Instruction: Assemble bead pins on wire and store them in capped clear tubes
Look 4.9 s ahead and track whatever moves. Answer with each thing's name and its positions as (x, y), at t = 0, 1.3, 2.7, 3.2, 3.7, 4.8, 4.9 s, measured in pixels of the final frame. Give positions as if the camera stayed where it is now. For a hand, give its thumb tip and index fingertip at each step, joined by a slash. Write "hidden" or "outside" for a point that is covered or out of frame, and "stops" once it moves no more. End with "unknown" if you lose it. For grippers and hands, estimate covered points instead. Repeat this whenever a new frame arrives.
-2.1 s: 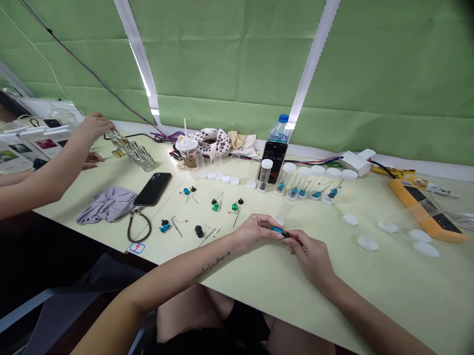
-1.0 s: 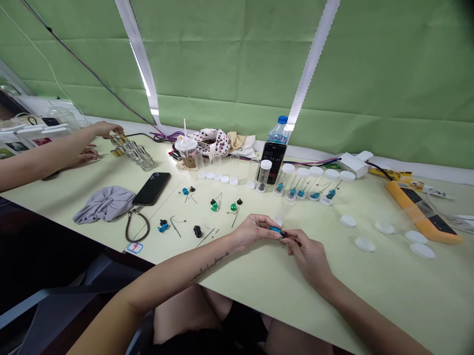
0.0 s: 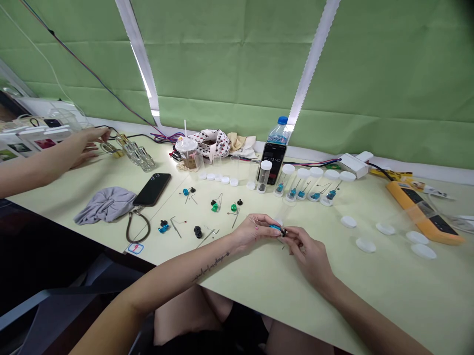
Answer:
right hand: (287, 239)/(285, 231) (286, 239)/(285, 245) (288, 239)/(284, 237) (287, 239)/(282, 236) (288, 239)/(286, 235) (287, 239)/(283, 239) (287, 239)/(282, 240)

